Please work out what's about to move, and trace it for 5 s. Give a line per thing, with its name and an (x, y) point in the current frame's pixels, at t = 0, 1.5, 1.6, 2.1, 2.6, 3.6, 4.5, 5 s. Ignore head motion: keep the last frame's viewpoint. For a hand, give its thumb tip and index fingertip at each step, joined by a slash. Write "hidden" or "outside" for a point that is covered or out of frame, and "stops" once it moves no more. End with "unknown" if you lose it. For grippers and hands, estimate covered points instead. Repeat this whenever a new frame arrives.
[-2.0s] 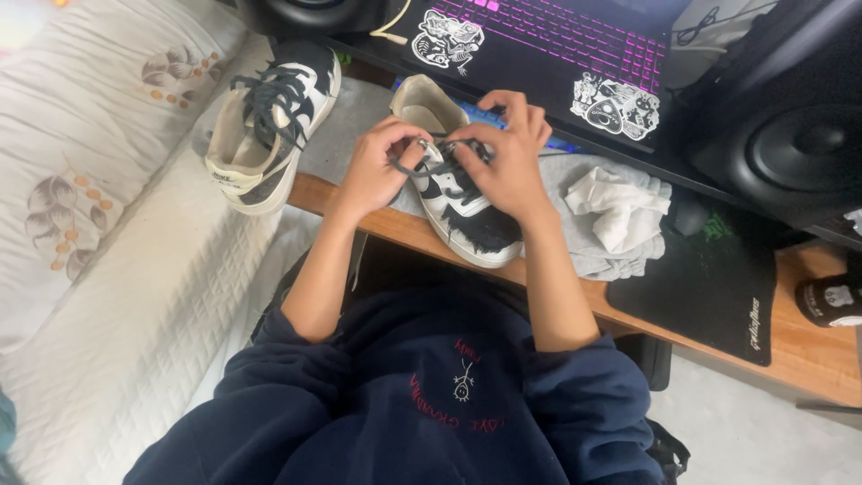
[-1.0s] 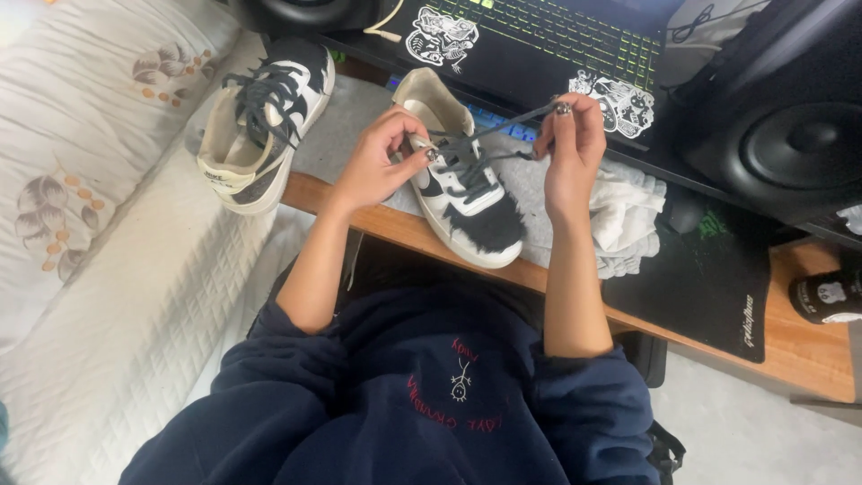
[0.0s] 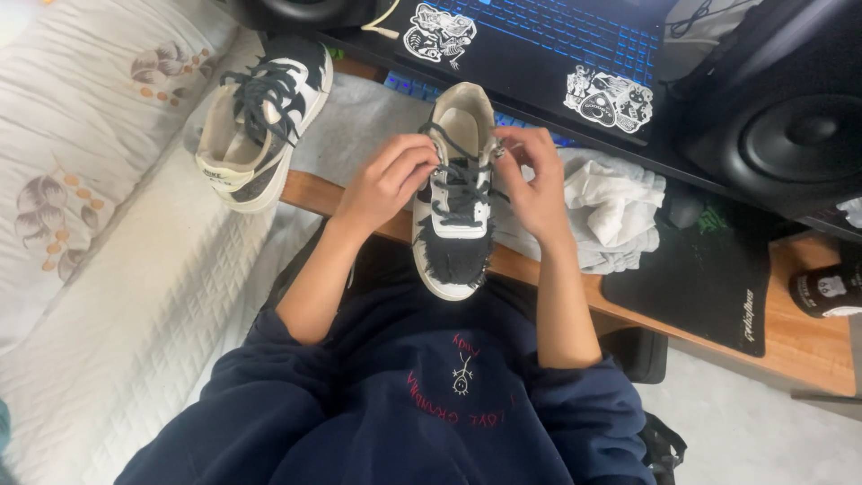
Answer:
left hand: (435, 163)/(439, 159) (444, 183)/(436, 116) (445, 185)/(435, 121) (437, 174)/(430, 147) (484, 199)/(488, 187) (448, 163)/(452, 121) (481, 197)/(500, 190) (472, 207)/(496, 169)
right hand: (500, 149)/(496, 132) (466, 131)/(457, 143) (466, 134)/(456, 144) (502, 134)/(486, 140) (634, 134)/(609, 151) (631, 157)/(620, 121) (486, 210)/(482, 238) (504, 203)/(494, 156)

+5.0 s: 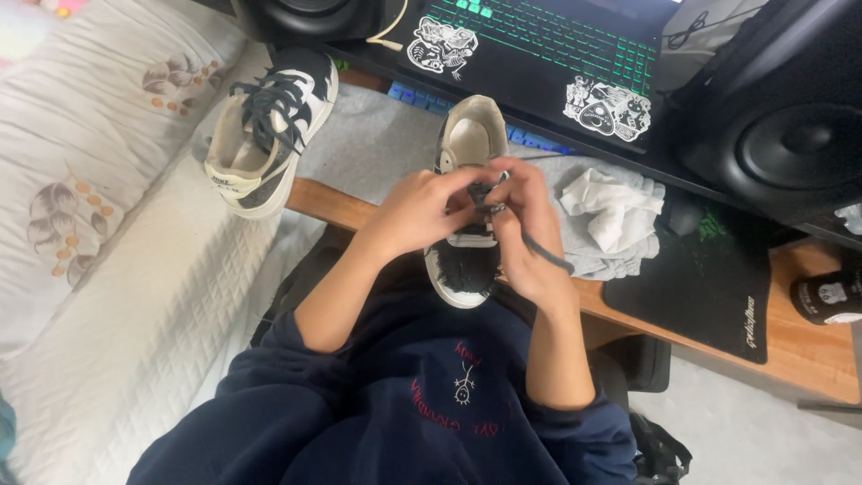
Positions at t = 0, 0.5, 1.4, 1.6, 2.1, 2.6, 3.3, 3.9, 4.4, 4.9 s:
left hand: (473, 213)/(496, 176) (438, 172)/(431, 159) (467, 190)/(467, 161) (463, 178)/(461, 170) (455, 174)/(455, 169) (455, 176)/(458, 166) (461, 180)/(444, 192) (465, 173)/(482, 159) (485, 181)/(477, 178) (486, 177)/(485, 179)
right hand: (504, 209)/(494, 164) (560, 173)/(518, 158) (531, 208)/(503, 235) (516, 189)/(508, 146) (491, 192)/(501, 169) (499, 180)/(497, 168) (502, 195)/(503, 216) (511, 177)/(501, 158) (495, 175)/(519, 184) (487, 170)/(490, 158)

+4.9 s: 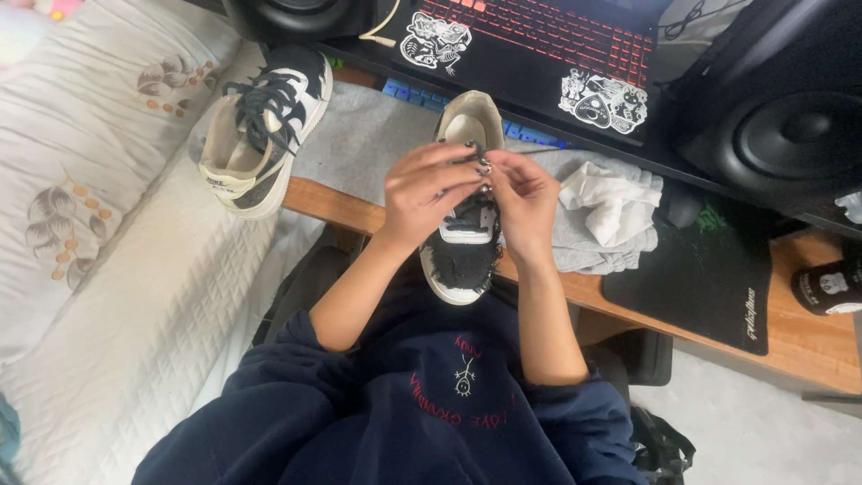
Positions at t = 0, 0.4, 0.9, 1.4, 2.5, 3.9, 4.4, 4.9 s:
left hand: (482, 172)/(480, 174) (482, 172)/(481, 154) (473, 175)/(468, 176) (472, 177)/(470, 184) (469, 176)/(466, 162) (434, 144)/(438, 139) stops
right hand: (483, 165)/(486, 152) (482, 188)/(466, 165) (488, 166)/(471, 165) (495, 164)/(479, 160) (479, 175)/(467, 164) (517, 165)/(506, 172) (497, 182)/(491, 196) (506, 161)/(508, 194)

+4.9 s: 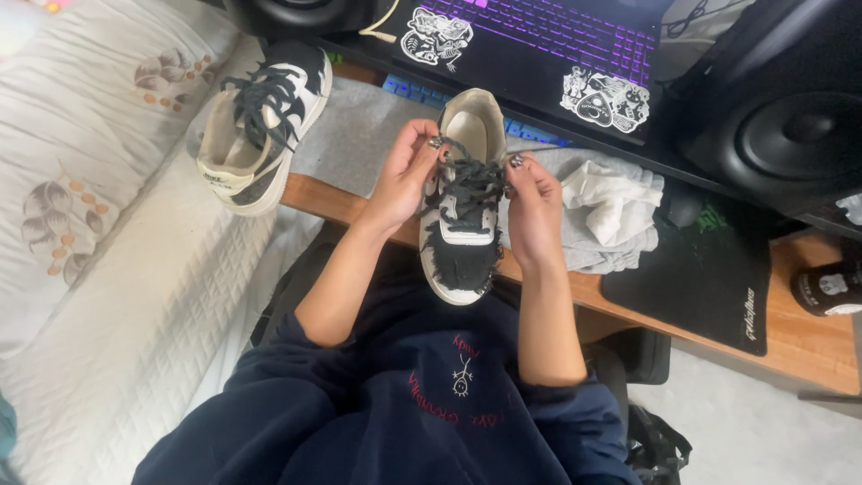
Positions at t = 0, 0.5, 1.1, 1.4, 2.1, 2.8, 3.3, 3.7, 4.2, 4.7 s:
left hand: (436, 141)/(438, 136) (426, 133)/(429, 130) (428, 136)/(434, 131) (433, 142)/(429, 132) (461, 174)/(450, 167) (436, 140)/(429, 122) (440, 140)/(439, 128) (434, 137)/(434, 126) (430, 133)/(439, 113) (448, 149)/(449, 160)
right hand: (508, 160)/(510, 193) (497, 166)/(493, 187) (510, 165)/(514, 193) (525, 160)/(521, 184) (518, 159)/(512, 182) (527, 159)/(520, 182) (529, 159)/(521, 181) (530, 159)/(520, 182) (537, 168)/(528, 132) (527, 155)/(515, 177)

